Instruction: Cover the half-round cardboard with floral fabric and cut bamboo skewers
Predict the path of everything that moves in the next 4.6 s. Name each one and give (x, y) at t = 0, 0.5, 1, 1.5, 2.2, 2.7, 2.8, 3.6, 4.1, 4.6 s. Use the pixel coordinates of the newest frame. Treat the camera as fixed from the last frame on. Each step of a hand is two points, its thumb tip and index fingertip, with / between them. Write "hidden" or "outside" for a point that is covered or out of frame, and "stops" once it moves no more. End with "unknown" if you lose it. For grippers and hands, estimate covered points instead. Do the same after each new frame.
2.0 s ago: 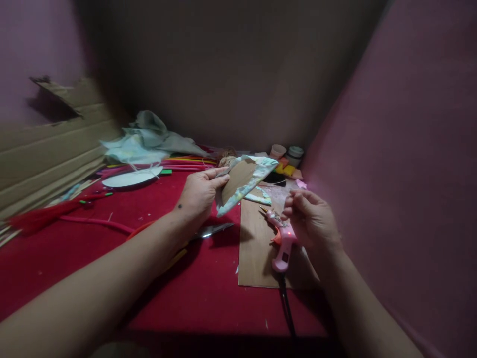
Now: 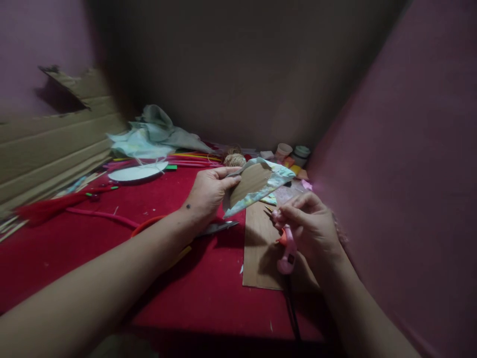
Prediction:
half-round cardboard with floral fabric: (253, 182) (254, 181) (263, 194) (267, 203) (275, 200) (312, 183) (316, 182) (310, 184) (303, 188) (303, 188)
pink hot glue gun: (288, 241) (288, 241) (288, 241) (288, 241) (288, 241) (296, 236) (296, 230) (259, 213) (254, 210) (251, 211)
left hand: (246, 177)/(246, 169) (245, 177)/(246, 169) (256, 188)/(258, 181) (262, 196)/(266, 188) (258, 194)/(263, 189) (302, 257)/(294, 229) (299, 265)/(294, 228) (279, 235)/(288, 206) (272, 225)/(282, 203) (264, 225)/(276, 202)
right hand: (284, 207)/(297, 213) (266, 213)/(260, 219) (271, 205)/(268, 193) (273, 204)/(270, 197) (280, 200)/(282, 186) (316, 185)/(321, 174) (320, 184)/(326, 173) (317, 186)/(321, 178) (308, 189)/(312, 179) (308, 190)/(311, 179)

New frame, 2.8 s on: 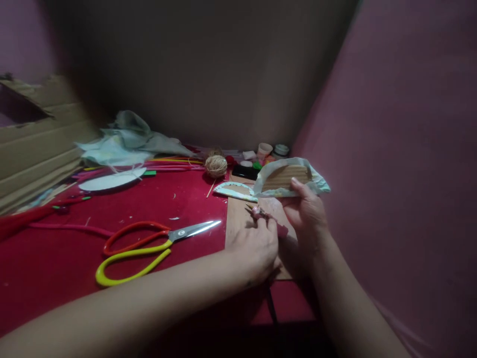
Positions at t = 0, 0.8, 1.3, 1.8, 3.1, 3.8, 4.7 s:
half-round cardboard with floral fabric: (287, 178) (284, 181) (278, 184) (278, 184) (276, 186) stops
pink hot glue gun: (274, 225) (236, 210) (233, 208) (230, 209) (229, 214) (229, 214) (227, 210)
left hand: (277, 256)/(272, 222) (249, 229)/(260, 202) (245, 221)/(256, 200) (239, 222)/(251, 200) (237, 227)/(249, 202) (238, 227)/(249, 202) (238, 224)/(247, 199)
right hand: (290, 179)/(295, 169) (290, 181)/(293, 174) (283, 185)/(286, 176) (283, 186)/(285, 175) (280, 187)/(282, 177) stops

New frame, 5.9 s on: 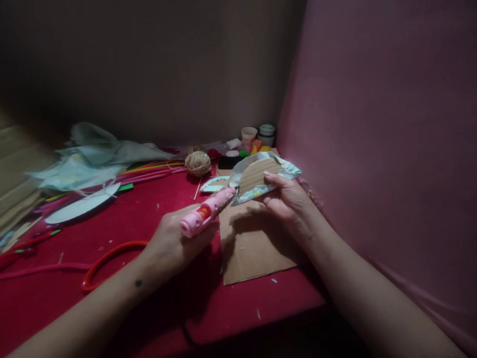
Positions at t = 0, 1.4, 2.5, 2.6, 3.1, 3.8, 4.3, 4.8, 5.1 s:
half-round cardboard with floral fabric: (260, 175) (256, 168) (246, 176) (246, 177) (247, 177) (249, 177) (245, 180) stops
pink hot glue gun: (205, 213) (268, 253) stops
left hand: (220, 223)/(226, 194) (244, 222)/(240, 217) (224, 202)/(219, 211) (225, 202)/(220, 211) (226, 210)/(228, 212) (227, 198)/(214, 191) (232, 205)/(215, 190) (214, 182)/(194, 177) (211, 181)/(208, 190)
right hand: (263, 175)/(264, 163) (262, 168)/(262, 157) (248, 177)/(250, 166) (247, 177)/(250, 166) (248, 178)/(249, 167) (251, 176)/(254, 166) (246, 180)/(247, 169) (243, 182)/(246, 173) (246, 179)/(248, 169)

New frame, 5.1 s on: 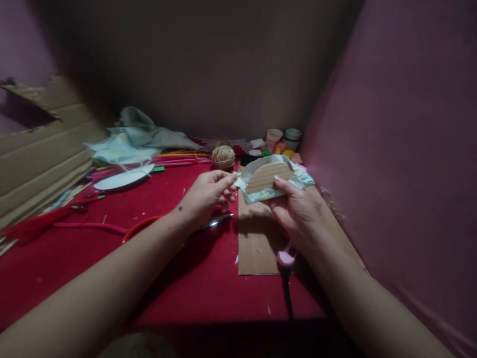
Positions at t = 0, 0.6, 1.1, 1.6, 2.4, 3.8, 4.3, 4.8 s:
half-round cardboard with floral fabric: (270, 177) (269, 179) (270, 179) (274, 176) (274, 176) (308, 156) (303, 160) (287, 166)
pink hot glue gun: (288, 252) (288, 252) (288, 252) (288, 252) (288, 252) (296, 225) (213, 163) (241, 182)
left hand: (240, 174)/(235, 182) (249, 185)/(244, 186) (245, 183)/(245, 173) (254, 191)/(243, 193) (254, 201)/(245, 192) (305, 256)/(298, 226) (240, 197)/(229, 188) (260, 203)/(256, 183)
right hand: (274, 178)/(277, 168) (271, 180)/(273, 169) (271, 179)/(275, 170) (275, 177)/(277, 166) (275, 177)/(279, 165) (309, 159)/(316, 146) (304, 160)/(308, 149) (287, 168)/(287, 155)

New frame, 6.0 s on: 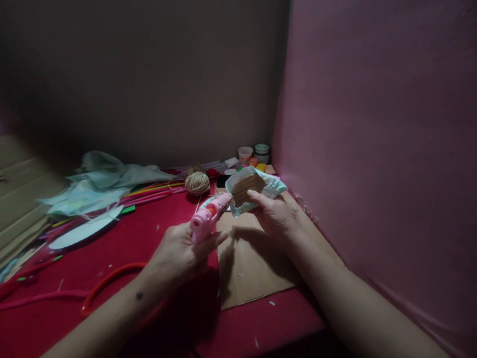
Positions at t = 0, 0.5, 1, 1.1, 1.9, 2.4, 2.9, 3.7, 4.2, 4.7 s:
half-round cardboard with floral fabric: (250, 188) (245, 195) (243, 197) (243, 197) (245, 195) (245, 195) (244, 195) (250, 188) stops
pink hot glue gun: (209, 215) (207, 214) (206, 212) (206, 212) (221, 216) (229, 214) (226, 217) (202, 213) (220, 206) (210, 209)
right hand: (248, 191)/(248, 178) (244, 196)/(241, 184) (241, 200)/(238, 186) (241, 200)/(238, 187) (240, 203)/(236, 188) (240, 204)/(238, 188) (240, 203)/(237, 189) (252, 190)/(249, 177) (248, 194)/(246, 180) (247, 194)/(245, 181)

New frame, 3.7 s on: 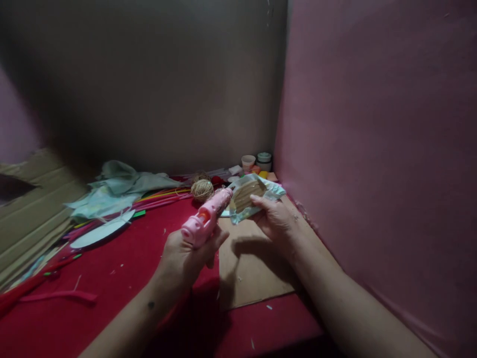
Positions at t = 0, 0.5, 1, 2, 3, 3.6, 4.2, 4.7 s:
pink hot glue gun: (205, 217) (221, 211) (213, 214) hidden (210, 217) (211, 217) (218, 215) (219, 219)
left hand: (228, 231)/(223, 232) (238, 227)/(233, 231) (231, 226)/(226, 210) unknown
right hand: (251, 196)/(249, 184) (247, 201)/(246, 187) (247, 200)/(245, 188) (244, 203)/(243, 189) (250, 199)/(249, 187) (251, 198)/(250, 185) (242, 205)/(240, 190) (242, 205)/(240, 191)

